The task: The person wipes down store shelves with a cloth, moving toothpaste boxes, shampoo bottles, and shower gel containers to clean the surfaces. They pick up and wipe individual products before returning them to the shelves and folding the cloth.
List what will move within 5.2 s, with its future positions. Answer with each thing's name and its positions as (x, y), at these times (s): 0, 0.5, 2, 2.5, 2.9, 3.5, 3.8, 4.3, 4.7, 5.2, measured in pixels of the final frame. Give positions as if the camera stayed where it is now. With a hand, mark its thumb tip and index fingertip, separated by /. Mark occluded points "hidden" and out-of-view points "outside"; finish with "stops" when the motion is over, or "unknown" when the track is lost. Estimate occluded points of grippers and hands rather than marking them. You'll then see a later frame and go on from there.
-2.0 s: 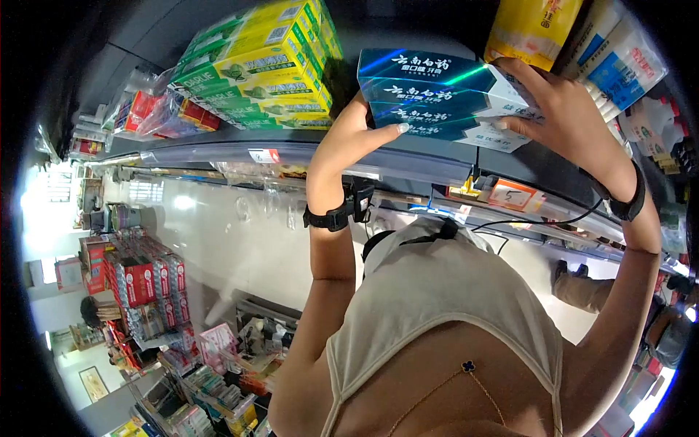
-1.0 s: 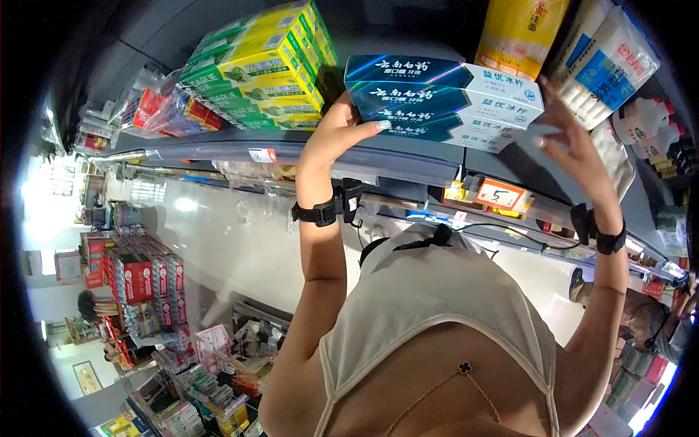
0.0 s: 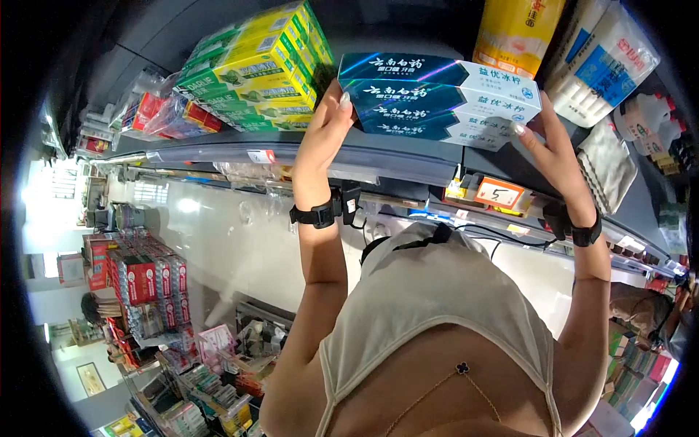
white cleaning cloth: (607, 166) (607, 166) (611, 167) (621, 224) (231, 373) (200, 371) (171, 345) (145, 358) (148, 340) (136, 331)
left hand: (346, 96)/(348, 71) (350, 95)/(353, 75) (370, 231)/(348, 210) (347, 314)/(319, 299) (264, 373)/(259, 358) (217, 373)/(220, 368) (190, 352)/(196, 348) (159, 360)/(154, 372) (146, 348)/(140, 352) (142, 340)/(144, 341)
right hand: (515, 129)/(519, 90) (517, 123)/(521, 86) (613, 178)/(626, 168) (597, 203)/(623, 186) (250, 316)/(244, 316) (206, 338)/(212, 335) (174, 325)/(179, 322) (158, 350)/(153, 353) (153, 330)/(154, 331) (140, 327)/(143, 325)

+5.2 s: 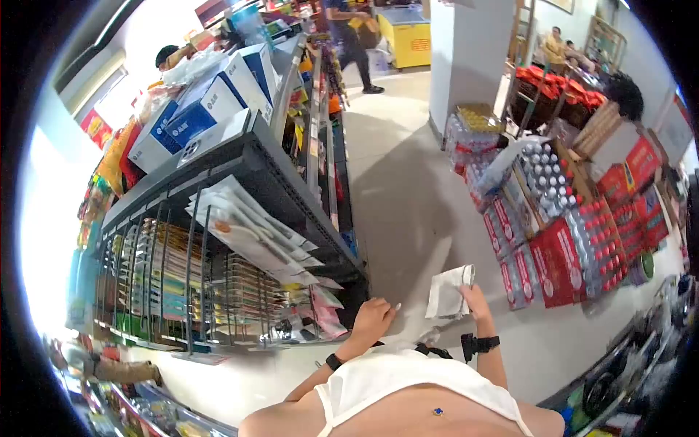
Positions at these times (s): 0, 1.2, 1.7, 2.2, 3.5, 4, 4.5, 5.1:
white cleaning cloth: (449, 293) (342, 126) (281, 73) (290, 51) (311, 35) (345, 51) (328, 44) (320, 38)
left hand: (394, 311)/(386, 313) (338, 145)/(329, 133) (320, 72)/(312, 64) (287, 53)/(282, 55) (323, 36)/(317, 37) (342, 51)/(337, 55) (335, 41)/(323, 46) (319, 32)/(312, 35)
right hand: (460, 287)/(460, 289) (341, 116)/(334, 118) (293, 83)/(284, 75) (293, 56)/(290, 52) (320, 38)/(317, 35) (342, 49)/(338, 49) (323, 42)/(320, 45) (314, 38)/(310, 43)

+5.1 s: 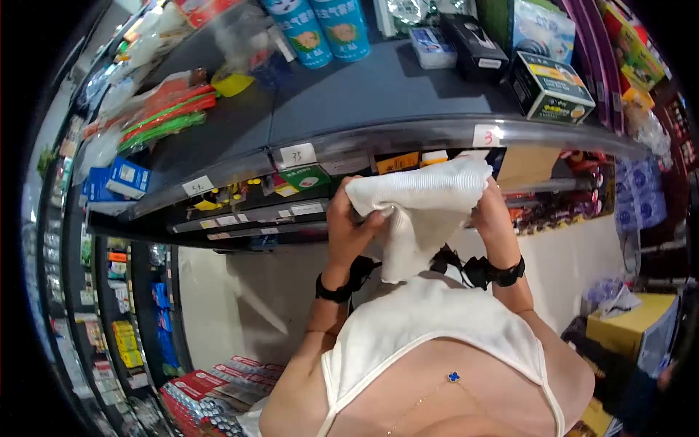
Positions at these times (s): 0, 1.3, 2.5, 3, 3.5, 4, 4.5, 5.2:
white cleaning cloth: (418, 208) (424, 205) (375, 109) (375, 107) (373, 104) (364, 110) (366, 107) (368, 107)
left hand: (388, 209)/(373, 181) (393, 214)/(393, 191) (420, 134)/(413, 91) (419, 105)/(407, 89) (420, 108)/(411, 94) (418, 103)/(412, 94) (418, 108)/(410, 95) (375, 97)/(371, 86)
right hand: (474, 176)/(464, 162) (470, 169)/(457, 161) (443, 170)/(425, 158) (372, 92)/(365, 87) (371, 93)/(366, 87) (364, 92)/(361, 91) (366, 91)/(366, 90) (371, 102)/(361, 93)

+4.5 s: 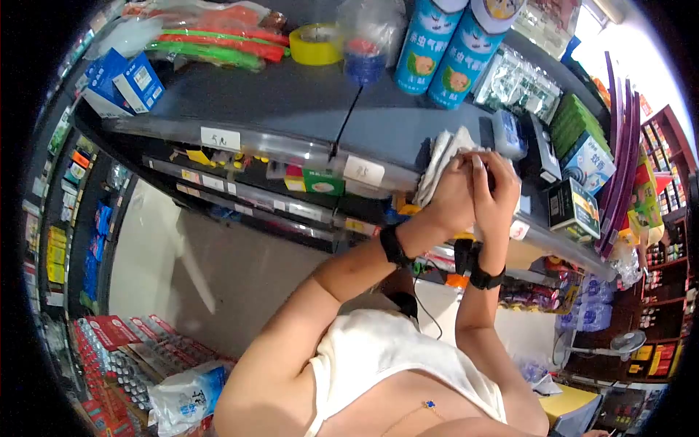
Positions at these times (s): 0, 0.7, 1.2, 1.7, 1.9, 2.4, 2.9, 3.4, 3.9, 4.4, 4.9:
white cleaning cloth: (453, 166) (461, 170) (467, 179) (468, 176) (470, 175) (466, 182) (475, 198) (479, 186) stops
left hand: (486, 187)/(485, 173) (460, 159)/(468, 151) (486, 218)/(486, 195) (490, 207)/(489, 179) (489, 207)/(490, 178) (488, 204)/(480, 186) (477, 195)/(482, 180) (474, 202)/(474, 179) (475, 210)/(482, 191) (469, 201)/(480, 182) (468, 202)/(481, 182)
right hand: (477, 162)/(473, 158) (477, 174)/(471, 160) (471, 199)/(468, 195) (477, 169)/(473, 168) (474, 168)/(468, 167) (484, 173)/(472, 157) (486, 169)/(472, 156) (487, 167)/(481, 159) (651, 296)/(680, 289) (653, 301)/(676, 297) (651, 339)/(672, 331)

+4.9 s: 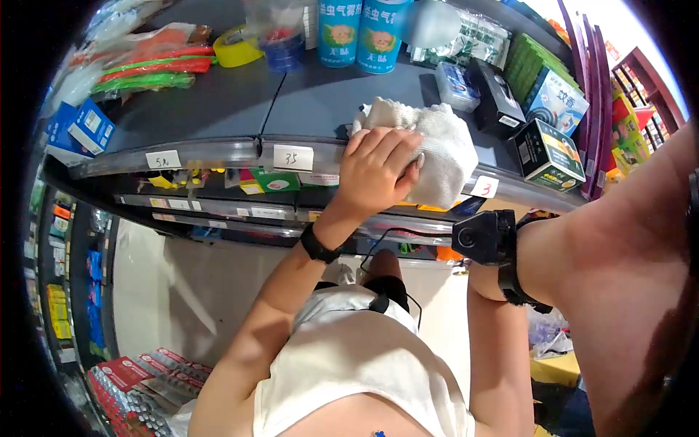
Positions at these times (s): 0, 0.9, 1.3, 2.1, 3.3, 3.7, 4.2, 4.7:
white cleaning cloth: (424, 147) (427, 146) (424, 147) (427, 145) (410, 149) (404, 153) (411, 149) (410, 145)
left hand: (412, 165)/(421, 139) (413, 161)/(420, 138) (417, 162)/(422, 138) (422, 161)/(422, 138) (369, 168)/(384, 149) outside unknown

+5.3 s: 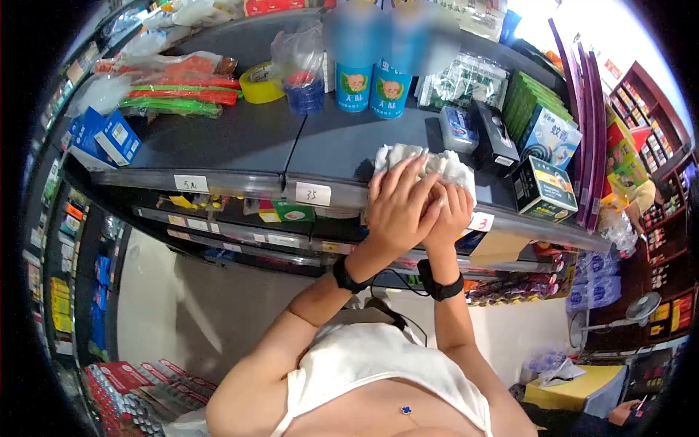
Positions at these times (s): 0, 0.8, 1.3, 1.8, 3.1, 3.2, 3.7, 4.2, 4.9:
white cleaning cloth: (426, 173) (336, 156) (293, 160) (154, 315) (82, 289) (80, 284) (67, 249) (56, 238) hidden
left hand: (429, 197)/(429, 174) (315, 182)/(317, 161) (296, 199)/(282, 170) (154, 322)/(143, 302) (84, 294)/(79, 294) (76, 287)/(69, 289) (68, 254)/(67, 249) (55, 243)/(54, 242) unknown
right hand: (426, 194)/(431, 178) (326, 193)/(325, 164) (295, 197)/(296, 175) (162, 309)/(155, 301) (83, 277)/(83, 280) (80, 272)/(81, 273) (69, 243)/(69, 245) (66, 227)/(64, 227) (66, 207)/(66, 204)

